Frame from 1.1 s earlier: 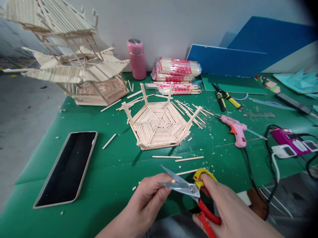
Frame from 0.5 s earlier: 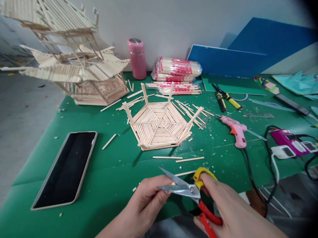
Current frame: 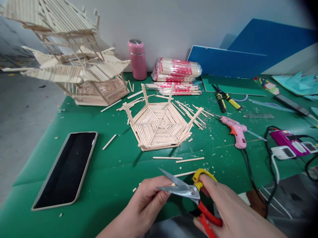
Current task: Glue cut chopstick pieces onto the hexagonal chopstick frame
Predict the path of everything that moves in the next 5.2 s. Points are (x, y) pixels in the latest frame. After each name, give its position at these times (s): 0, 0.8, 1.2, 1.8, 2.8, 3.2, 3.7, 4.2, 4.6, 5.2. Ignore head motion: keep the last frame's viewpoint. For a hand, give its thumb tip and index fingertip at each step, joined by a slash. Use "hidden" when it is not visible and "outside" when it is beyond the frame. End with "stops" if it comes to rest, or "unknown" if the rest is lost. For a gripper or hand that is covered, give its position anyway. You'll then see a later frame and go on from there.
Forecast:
scissors with red and yellow handles: (195, 193) (195, 189) (197, 192) (197, 195) (203, 187) (202, 190) (215, 176) (218, 146) (216, 147) (218, 139)
short cut chopstick piece: (173, 185) (174, 183) (176, 186) (178, 188) (178, 179) (179, 182) (186, 197) (167, 219) (165, 219) (164, 218)
left hand: (165, 193)/(173, 188) (174, 186)/(183, 196) (177, 191)/(183, 196) (180, 192)/(185, 206) (178, 182)/(186, 190) (177, 185)/(184, 200) (189, 200)/(195, 197) (171, 187)/(175, 177) (168, 190)/(171, 196) (157, 193)/(159, 196)
right hand: (202, 217)/(196, 185) (204, 213)/(197, 176) (207, 205)/(193, 192) (204, 211)/(194, 195) (206, 201)/(205, 186) (207, 203)/(206, 191) (214, 183)/(219, 183) (222, 156)/(227, 143) (223, 157)/(224, 147) (228, 149)/(223, 139)

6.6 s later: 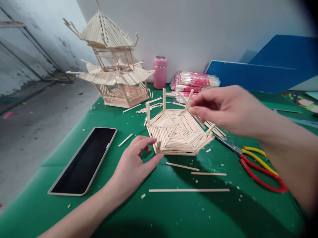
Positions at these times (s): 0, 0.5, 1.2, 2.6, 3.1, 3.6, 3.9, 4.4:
short cut chopstick piece: (198, 120) (177, 148) stops
left hand: (162, 154)/(160, 143) (161, 150)/(164, 150) (160, 151)/(163, 151) (161, 148)/(166, 151) (160, 148)/(165, 149) (160, 148)/(165, 149) (160, 148)/(165, 148) (158, 152)/(156, 144)
right hand: (193, 111)/(190, 113) (181, 140)/(183, 144) (180, 145)/(181, 149) (181, 137)/(179, 143) (207, 151)/(212, 116) (198, 149)/(198, 132) (198, 149)/(196, 129) (198, 150)/(197, 128)

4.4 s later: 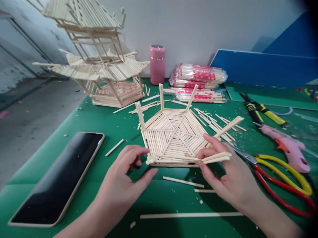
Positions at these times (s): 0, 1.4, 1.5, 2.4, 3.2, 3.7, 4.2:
short cut chopstick piece: (176, 159) (177, 160) (178, 160) (177, 160) (176, 160) (239, 134) hidden
left hand: (152, 167)/(150, 156) (155, 161)/(161, 161) (155, 160)/(161, 163) (155, 161)/(160, 164) (156, 161)/(159, 161) unknown

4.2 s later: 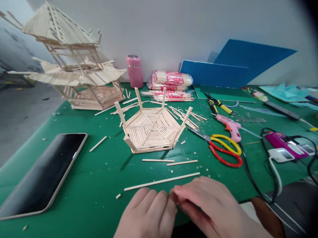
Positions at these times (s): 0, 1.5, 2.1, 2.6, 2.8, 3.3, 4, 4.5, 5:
scissors with red and yellow handles: (211, 140) (235, 188) (194, 202) (191, 203) (189, 204) (189, 209) (188, 208) (188, 208) (188, 211)
short cut chopstick piece: hidden (162, 176) (157, 186) (158, 186) (158, 186) (157, 190) (156, 191) stops
left hand: (173, 208)/(175, 209) (165, 176)/(169, 181) (153, 194)/(162, 193) (154, 194)/(160, 205) (153, 194)/(161, 207) (154, 198)/(162, 209) (150, 199)/(157, 210) (150, 199)/(160, 204) (149, 200)/(157, 212)
right hand: (184, 202)/(174, 196) (247, 209)/(232, 183) outside/(199, 190) outside/(196, 200) outside/(193, 203) (198, 237)/(191, 209) outside/(191, 200) (196, 237)/(191, 202) outside/(195, 219)

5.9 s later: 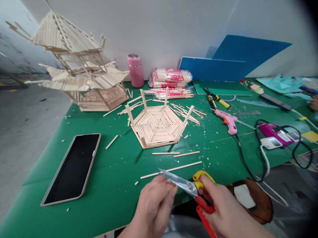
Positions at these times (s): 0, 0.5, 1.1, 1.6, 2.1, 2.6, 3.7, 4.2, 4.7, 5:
scissors with red and yellow handles: (195, 190) (217, 166) (207, 185) (202, 183) (203, 181) (207, 188) (206, 182) (218, 147) stops
short cut chopstick piece: hidden hidden (174, 172) (174, 173) (175, 174) (177, 177) (181, 191) (167, 192) (154, 194) (161, 191)
left hand: (174, 189)/(183, 195) (169, 174)/(174, 174) (176, 175)/(181, 178) (174, 177)/(177, 184) (176, 179)/(180, 184) (177, 180)/(182, 187) (180, 193)/(190, 195) (164, 178)/(172, 182) (157, 172)/(161, 171) (161, 169)/(163, 168)
right hand: (204, 204)/(196, 194) (219, 175)/(219, 164) (211, 197)/(211, 181) (206, 197)/(207, 181) (204, 190)/(209, 184) (207, 203)/(209, 186) (205, 192)/(211, 189) (223, 156)/(228, 146) (189, 153)/(189, 157) (195, 154)/(189, 156)

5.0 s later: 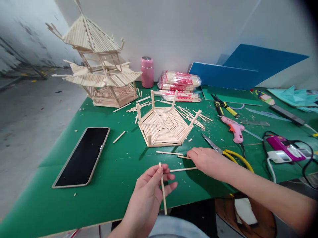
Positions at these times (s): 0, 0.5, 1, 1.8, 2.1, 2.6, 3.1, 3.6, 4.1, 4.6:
short cut chopstick piece: (163, 188) (165, 184) (168, 186) (166, 183) (167, 188) (169, 188) (159, 184) (148, 182) (151, 183) (158, 182)
short cut chopstick piece: (189, 158) (168, 184) (166, 185) (168, 183) (170, 186) (172, 185) (181, 167) (189, 158) (192, 159) (196, 161)
short cut chopstick piece: (169, 153) (169, 153) (169, 153) (169, 153) (169, 153) (169, 153) (169, 153) (169, 153) (166, 150) (162, 178)
left hand: (165, 167)/(167, 167) (168, 163)/(172, 162) (170, 164)/(173, 162) (168, 163)/(171, 162) (171, 168)/(172, 166) (171, 168)/(172, 167) (157, 166)/(158, 165) (146, 166)/(148, 163) (149, 166)/(151, 164) (158, 163)/(161, 162)
right hand: (198, 158)/(192, 159) (173, 179)/(177, 188) (170, 181)/(178, 189) (168, 179)/(178, 183) (169, 185)/(180, 189) (171, 186)/(178, 191) (180, 165)/(183, 172) (189, 153)/(190, 155) (176, 153)/(171, 153) (165, 181)/(164, 182)

